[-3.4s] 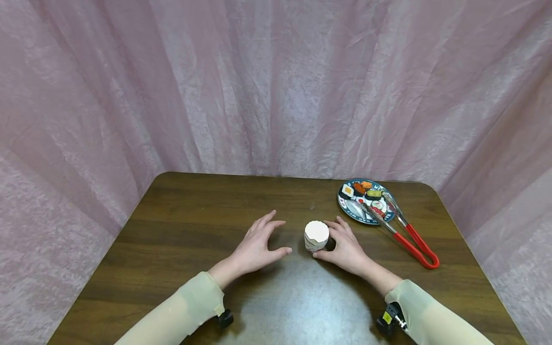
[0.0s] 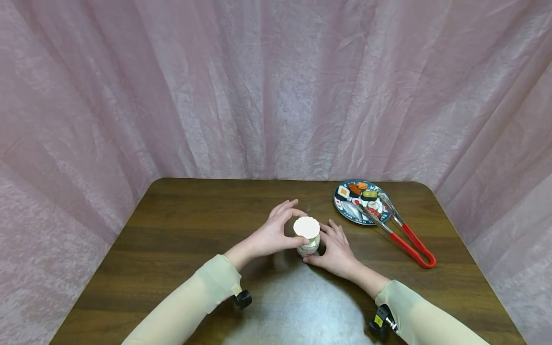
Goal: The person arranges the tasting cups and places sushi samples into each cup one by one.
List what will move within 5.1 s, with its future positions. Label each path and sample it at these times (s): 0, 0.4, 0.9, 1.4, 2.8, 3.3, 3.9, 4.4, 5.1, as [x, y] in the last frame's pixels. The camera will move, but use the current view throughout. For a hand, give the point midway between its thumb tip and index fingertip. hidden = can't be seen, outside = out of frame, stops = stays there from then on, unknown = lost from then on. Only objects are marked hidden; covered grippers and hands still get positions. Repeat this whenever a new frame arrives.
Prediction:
white and green paper cup: [306, 230] [296, 221] [281, 213] [256, 205] [214, 196] [218, 195] stops
left hand: [304, 230] [295, 222] [280, 212] [255, 205] [212, 195] [215, 194] [208, 184] [230, 181] [264, 201]

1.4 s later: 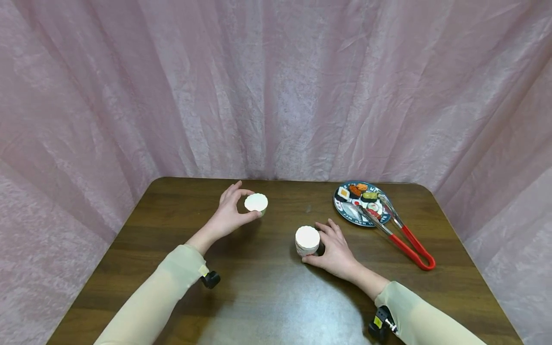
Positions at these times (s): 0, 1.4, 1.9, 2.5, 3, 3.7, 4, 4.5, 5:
white and green paper cup: [256, 205] [214, 196] [218, 194] stops
left hand: [255, 205] [211, 195] [215, 193] [208, 183] [231, 181] [264, 201] [279, 218] [296, 233] unknown

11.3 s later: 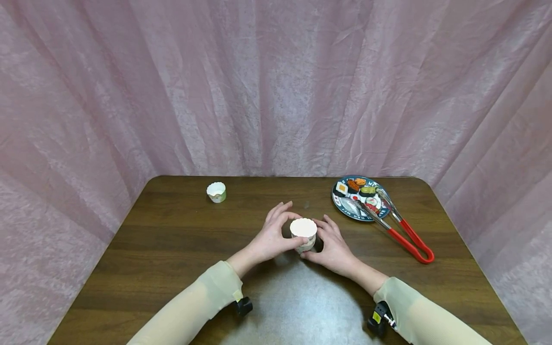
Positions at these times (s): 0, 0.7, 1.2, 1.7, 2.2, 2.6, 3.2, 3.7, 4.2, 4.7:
white patterned paper cup: [303, 231] [292, 213] [269, 202] [249, 191] [243, 190] stops
left hand: [301, 230] [289, 213] [267, 200] [248, 190] [242, 188] [241, 190] [238, 190] [237, 185] [245, 182] [263, 191]

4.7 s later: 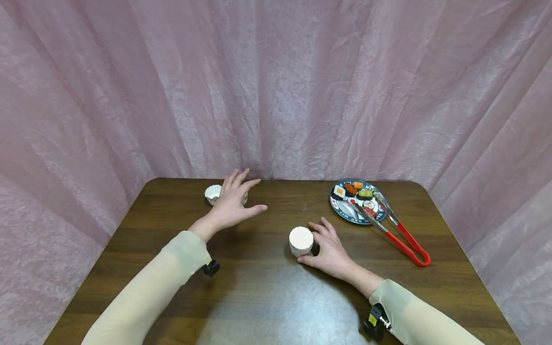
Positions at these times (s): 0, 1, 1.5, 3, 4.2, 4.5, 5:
white patterned paper cup: [301, 239] [301, 239] [301, 239] [300, 238] [300, 237] [300, 235] [296, 225]
left hand: [261, 193] [288, 230] [297, 238] stops

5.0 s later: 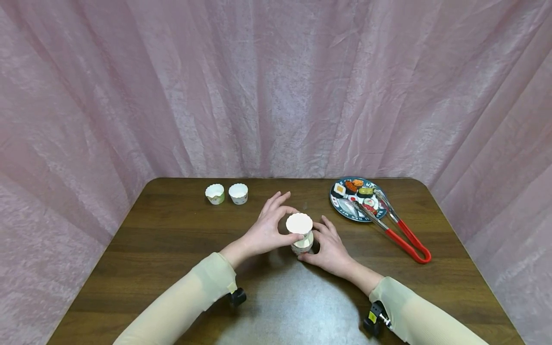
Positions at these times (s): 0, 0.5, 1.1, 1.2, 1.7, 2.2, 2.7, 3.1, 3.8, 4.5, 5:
white patterned paper cup: [296, 223] [292, 213] [275, 196] [272, 194] [265, 194] stops

